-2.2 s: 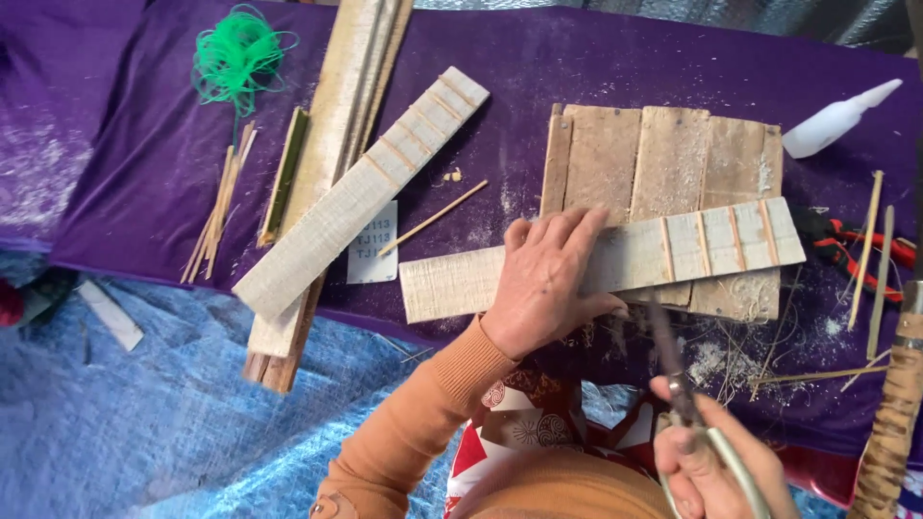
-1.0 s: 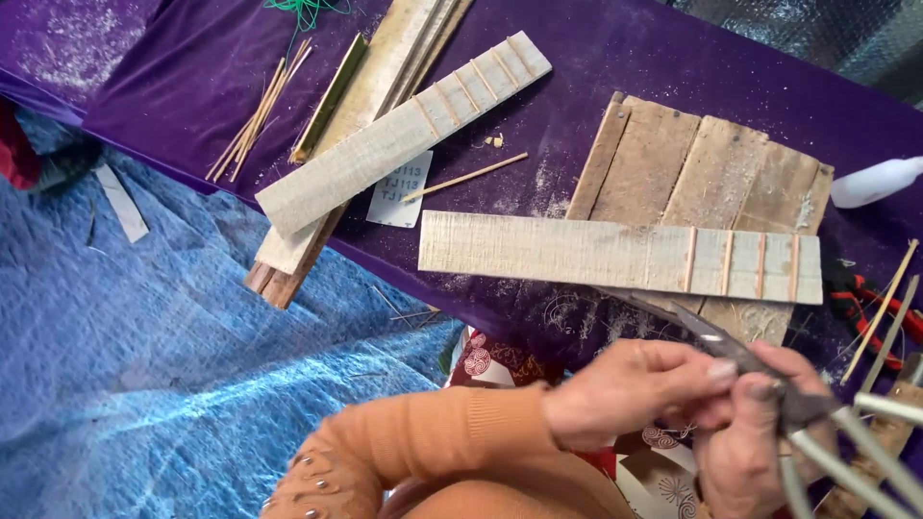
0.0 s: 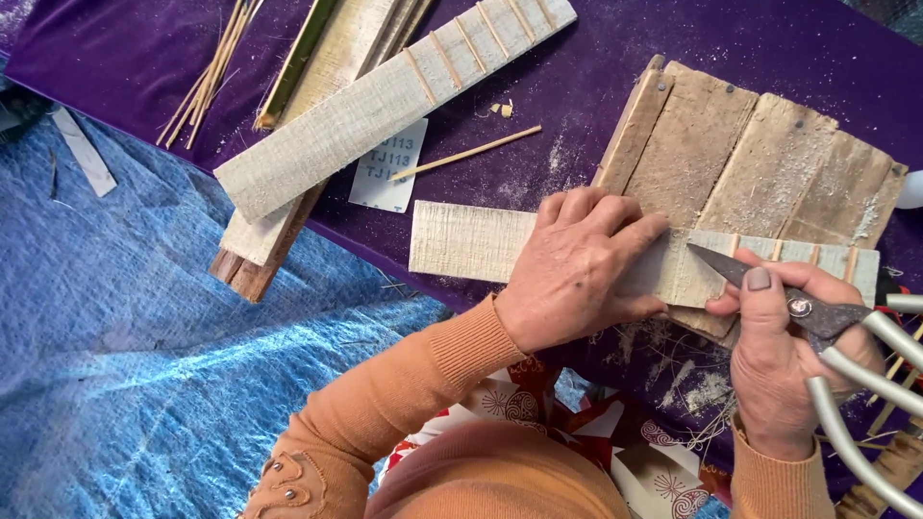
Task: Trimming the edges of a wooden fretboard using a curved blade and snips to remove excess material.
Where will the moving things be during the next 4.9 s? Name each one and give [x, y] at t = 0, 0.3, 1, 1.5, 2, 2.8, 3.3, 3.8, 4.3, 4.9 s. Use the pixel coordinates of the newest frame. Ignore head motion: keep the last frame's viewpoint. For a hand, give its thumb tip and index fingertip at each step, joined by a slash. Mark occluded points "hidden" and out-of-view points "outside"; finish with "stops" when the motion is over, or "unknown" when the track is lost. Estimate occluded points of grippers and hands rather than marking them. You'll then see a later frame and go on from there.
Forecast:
metal snips with grey handles: [818, 319] [810, 325] [798, 350] [785, 357] [774, 382] [760, 412] [775, 417] [761, 398] [731, 414] [767, 445]
right hand: [754, 268]/[757, 269] [751, 274]/[758, 275] [736, 297]/[751, 293] [725, 305]/[742, 297] [722, 326]/[727, 320] [708, 351]/[697, 353] [724, 355]/[703, 360] [709, 335]/[704, 337] [681, 357]/[682, 371] [724, 379]/[693, 383]

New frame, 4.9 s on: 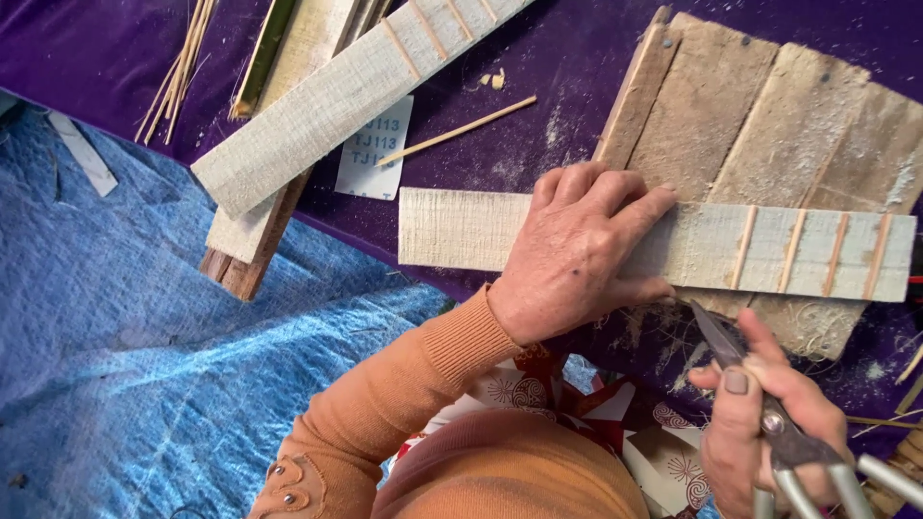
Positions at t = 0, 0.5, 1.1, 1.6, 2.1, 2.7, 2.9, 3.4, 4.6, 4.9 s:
metal snips with grey handles: [786, 437] [780, 421] [784, 415] [796, 408] [773, 415] [768, 387] [813, 419] [773, 418] [732, 448] [727, 428]
right hand: [738, 366]/[704, 370] [739, 351]/[703, 361] [733, 345]/[705, 357] [739, 342]/[736, 338] [732, 350]/[750, 346] [731, 337]/[742, 327] [778, 365]/[788, 356] [732, 358]/[752, 354] [735, 405]/[711, 332] [727, 380]/[702, 318]

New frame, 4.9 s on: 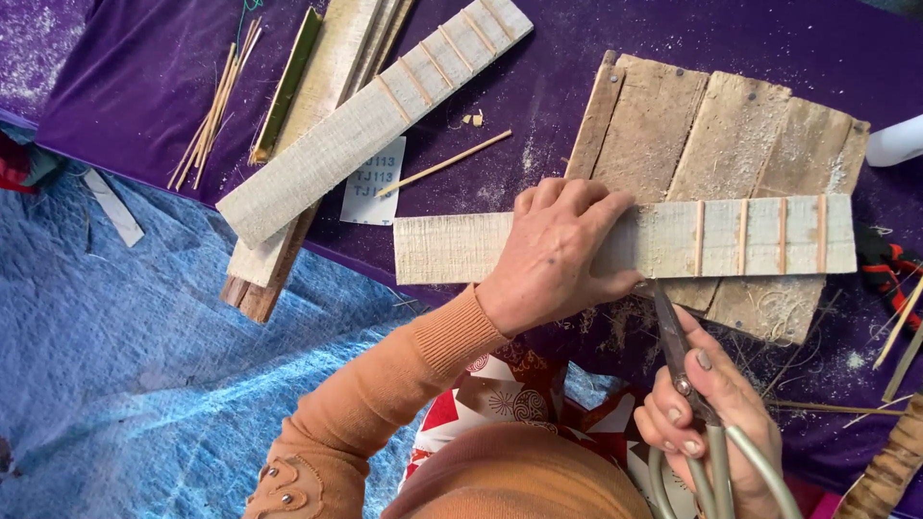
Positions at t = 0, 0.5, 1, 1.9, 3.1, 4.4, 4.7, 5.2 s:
metal snips with grey handles: [699, 405] [708, 395] [697, 399] [662, 407] [674, 383] [678, 350] [677, 335] [679, 344]
right hand: [694, 360]/[669, 307] [698, 352]/[673, 305] [689, 352]/[668, 301] [656, 365]/[666, 314] [659, 327]/[667, 279] [657, 300]/[665, 250] [657, 287]/[666, 234] [658, 292]/[664, 241]

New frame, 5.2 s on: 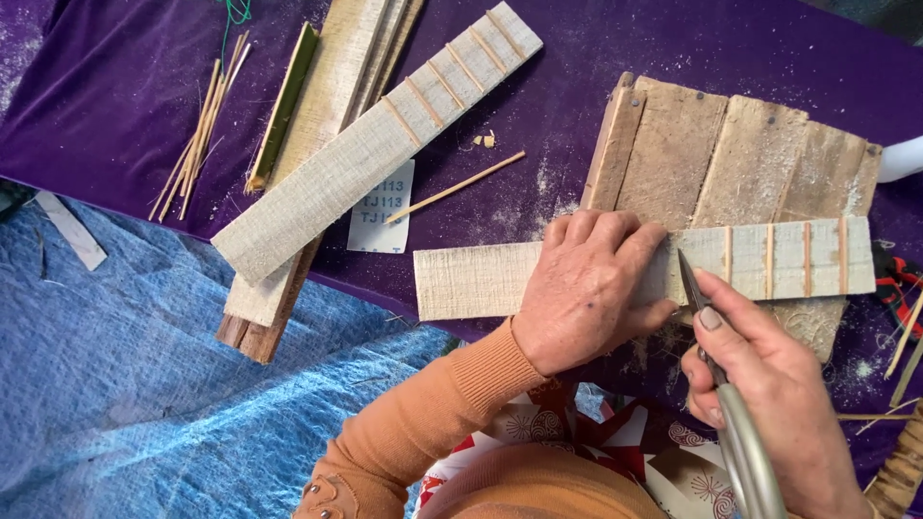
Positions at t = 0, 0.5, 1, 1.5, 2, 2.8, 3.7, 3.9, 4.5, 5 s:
metal snips with grey handles: [720, 378] [719, 372] [718, 384] [721, 413] [722, 434] [714, 439] [728, 453] [727, 452] [721, 436] [723, 399]
right hand: [697, 326]/[693, 269] [697, 326]/[694, 267] [698, 331]/[693, 276] [703, 354]/[694, 297] [698, 375]/[692, 316] [695, 381]/[690, 322] [710, 393]/[702, 326] [712, 397]/[703, 332] [704, 380]/[694, 319] [704, 348]/[697, 291]

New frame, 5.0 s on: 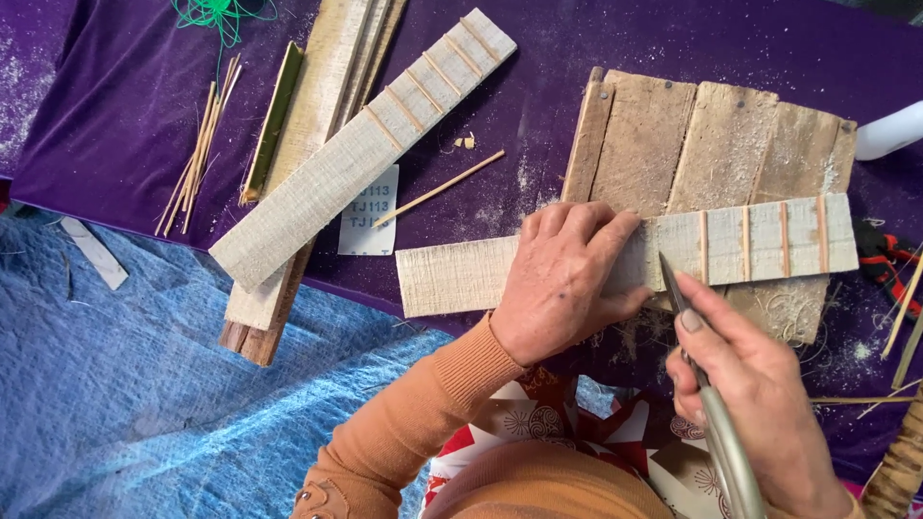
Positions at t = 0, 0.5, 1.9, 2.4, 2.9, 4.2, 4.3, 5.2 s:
metal snips with grey handles: [704, 381] [702, 362] [706, 350] [701, 339] [722, 441] [700, 373] [697, 360] [695, 336]
right hand: [682, 331]/[677, 275] [681, 309]/[674, 255] [681, 298]/[672, 248] [676, 292]/[671, 241] [705, 390]/[698, 323] [675, 321]/[669, 267] [674, 306]/[667, 253] [673, 289]/[666, 240]

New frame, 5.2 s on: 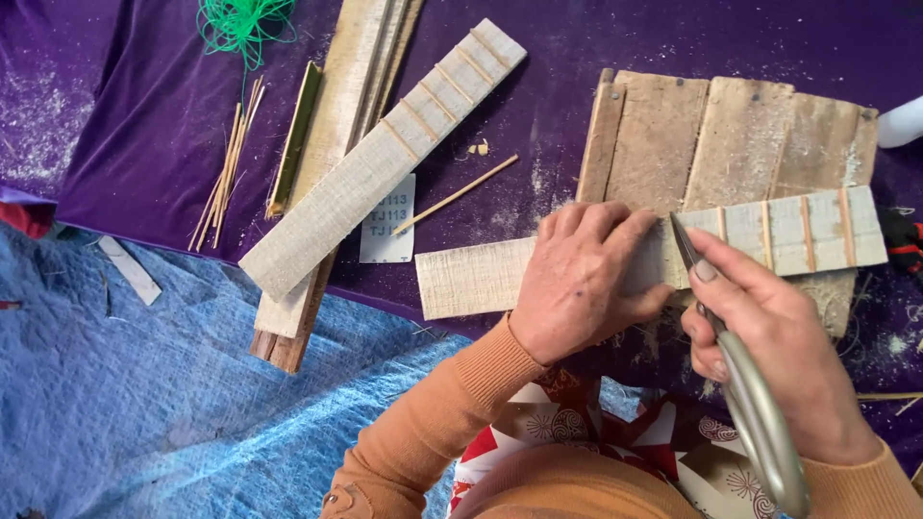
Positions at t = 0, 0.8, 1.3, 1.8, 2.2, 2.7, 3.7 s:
metal snips with grey handles: [723, 333] [720, 426] [720, 415] [719, 390] [715, 366] [714, 358] [712, 346]
right hand: [698, 285]/[688, 237] [700, 370]/[695, 310] [700, 359]/[691, 302] [695, 334]/[687, 279] [693, 313]/[688, 262] [690, 296]/[687, 248] [686, 291]/[684, 238]

